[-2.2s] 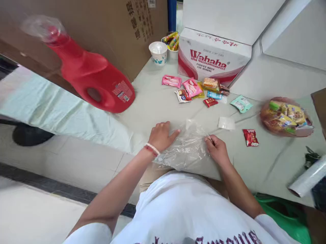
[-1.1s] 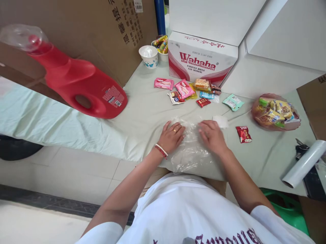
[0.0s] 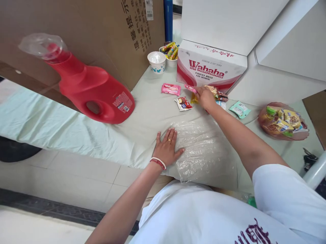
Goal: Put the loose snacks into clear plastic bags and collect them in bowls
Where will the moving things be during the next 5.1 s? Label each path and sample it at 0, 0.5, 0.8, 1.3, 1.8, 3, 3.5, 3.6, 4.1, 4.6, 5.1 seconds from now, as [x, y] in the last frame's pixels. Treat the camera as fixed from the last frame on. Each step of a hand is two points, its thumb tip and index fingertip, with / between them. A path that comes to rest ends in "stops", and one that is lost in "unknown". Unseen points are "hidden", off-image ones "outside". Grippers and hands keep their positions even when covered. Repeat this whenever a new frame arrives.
clear plastic wrap: [201, 150] [201, 150] [201, 150] [201, 150] [201, 150] [201, 150] [201, 150] [201, 150] [193, 139] [195, 139] [196, 137]
pink snack packet: [192, 89] [172, 86] [167, 86] [221, 111] [210, 153] [197, 146] stops
pink snack packet: [171, 89] [171, 89] [165, 88] [211, 113] [204, 146] hidden hidden hidden hidden hidden hidden
left hand: [183, 148]/[178, 132] [183, 148]/[177, 131] [183, 148]/[177, 131] [183, 148]/[178, 131] [183, 147]/[177, 131] [181, 150]/[185, 138] [172, 160]/[185, 155] [171, 167]/[181, 160] [176, 150]/[176, 155] [173, 147]/[179, 143] [175, 148]/[190, 141]
right hand: [195, 92]/[193, 87] [175, 93]/[172, 87] [168, 95]/[167, 82] [225, 107]/[210, 108] [210, 152]/[200, 141] [202, 153]/[196, 138] [208, 163]/[203, 146] [216, 177]/[211, 159] [222, 146]/[217, 146] [203, 130]/[195, 121] [193, 125]/[191, 126]

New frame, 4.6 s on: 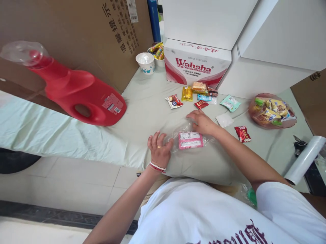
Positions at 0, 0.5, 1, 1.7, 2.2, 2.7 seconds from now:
clear plastic wrap: [187, 136] [188, 133] [187, 139] [189, 140] [199, 137] [196, 139]
pink snack packet: [191, 140] [191, 140] [183, 141] [186, 141] [192, 138] [193, 140]
left hand: [166, 144]/[172, 140] [168, 145]/[182, 137] [168, 144]/[178, 136] [169, 147]/[169, 145] [186, 142]/[189, 141] [186, 144]/[190, 137]
right hand: [194, 125]/[186, 118] [184, 121]/[182, 122] [186, 142]/[182, 142] [192, 148]/[179, 148] [191, 152]/[187, 153] [203, 134]/[202, 135]

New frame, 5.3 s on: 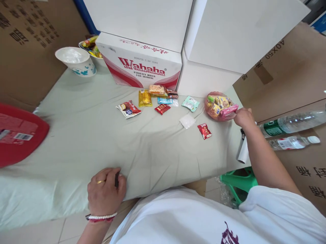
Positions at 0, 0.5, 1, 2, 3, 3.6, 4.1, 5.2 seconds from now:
clear plastic wrap: [230, 111] [226, 113] [222, 115] [230, 114] stops
pink snack packet: [230, 110] [226, 113] [222, 115] [230, 114] stops
clear plastic wrap: hidden hidden hidden [196, 117] [170, 151] [170, 152] [161, 155] [164, 163]
left hand: [120, 174]/[120, 170] [120, 174]/[120, 170] [120, 174]/[121, 170] [123, 178]/[126, 175] [168, 153]/[165, 157] [154, 158]/[152, 158] [148, 157]/[148, 158] [141, 161]/[142, 165]

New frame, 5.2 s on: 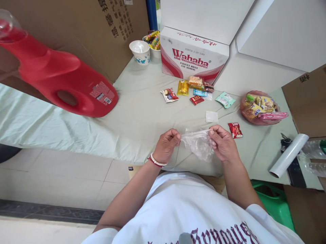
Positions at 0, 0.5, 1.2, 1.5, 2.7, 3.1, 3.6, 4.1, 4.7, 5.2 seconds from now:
clear plastic wrap: [198, 142] [197, 137] [196, 114] [194, 135] [203, 147] [200, 143] [187, 135] [188, 141] [187, 133] [183, 133]
left hand: [181, 134]/[178, 139] [185, 135]/[185, 138] [163, 127]/[167, 126] [177, 155]/[178, 161] [188, 138]/[189, 138] [190, 134]/[188, 142] [160, 124]/[162, 126] [179, 126]/[176, 122] [178, 128]/[178, 125] [175, 136]/[171, 122]
right hand: [210, 131]/[211, 133] [221, 141]/[211, 144] [213, 108]/[212, 111] [223, 108]/[207, 109] [210, 139]/[209, 142] [199, 150]/[200, 139] [206, 131]/[205, 137] [192, 128]/[190, 128] [206, 118]/[204, 121] [204, 114]/[201, 114]

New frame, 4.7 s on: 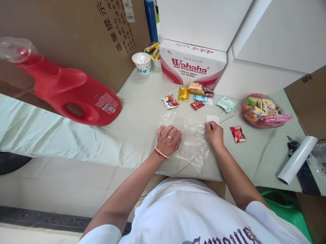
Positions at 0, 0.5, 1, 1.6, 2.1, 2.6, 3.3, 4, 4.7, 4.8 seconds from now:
clear plastic wrap: [187, 140] [184, 140] [182, 146] [182, 146] [182, 146] [182, 146] [182, 146] [184, 140] [184, 136] [183, 136]
orange cracker packet: [196, 87] [196, 87] [199, 84] [183, 138] [180, 140] [185, 143] hidden hidden hidden hidden
small dark red snack packet: [197, 105] [197, 105] [197, 105] [197, 105] [197, 105] [196, 106] [184, 143] stops
left hand: [179, 134]/[180, 131] [176, 142]/[173, 128] [175, 143]/[173, 131] [170, 140]/[169, 129] [160, 143]/[159, 132] [155, 159]/[167, 148] [158, 165]/[166, 161] [162, 145]/[166, 142] [165, 140]/[161, 129] [170, 139]/[160, 124]
right hand: [207, 123]/[205, 126] [204, 119]/[201, 119] [203, 83]/[204, 82] [184, 145]/[181, 133] [186, 149]/[185, 135] [201, 109]/[197, 103] [186, 150]/[184, 146] [204, 142]/[204, 146] [185, 128]/[179, 129] [181, 127]/[178, 129]

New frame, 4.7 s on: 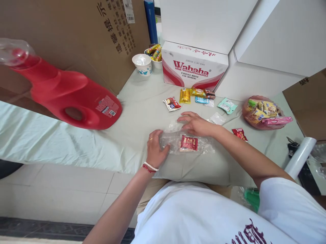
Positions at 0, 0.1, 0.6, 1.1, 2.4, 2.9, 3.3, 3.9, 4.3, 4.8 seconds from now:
clear plastic wrap: [187, 139] [187, 139] [176, 143] [196, 142] [192, 141] [206, 142] [230, 123] [255, 103] [259, 103] [285, 102]
orange cracker packet: hidden hidden hidden [187, 138] [192, 141] [205, 141] [229, 123] [254, 103] [259, 102] [285, 101]
small dark red snack packet: [188, 143] [188, 143] [182, 146] [189, 141] hidden hidden hidden hidden hidden hidden
translucent pink bowl of snacks: [263, 113] [263, 113] [263, 113] [263, 113] [263, 113] [263, 113] [263, 113] [263, 113] [265, 112] [288, 109]
left hand: [168, 143]/[164, 132] [173, 141]/[163, 126] [171, 137]/[171, 136] [178, 141]/[184, 140] [191, 163]/[189, 143] [192, 162]/[190, 146] [165, 149]/[162, 144] [166, 150]/[167, 147] stops
right hand: [188, 130]/[182, 131] [184, 129]/[181, 131] [184, 144]/[179, 143] [180, 159]/[175, 155] [193, 147]/[195, 142] [208, 148]/[207, 139] unknown

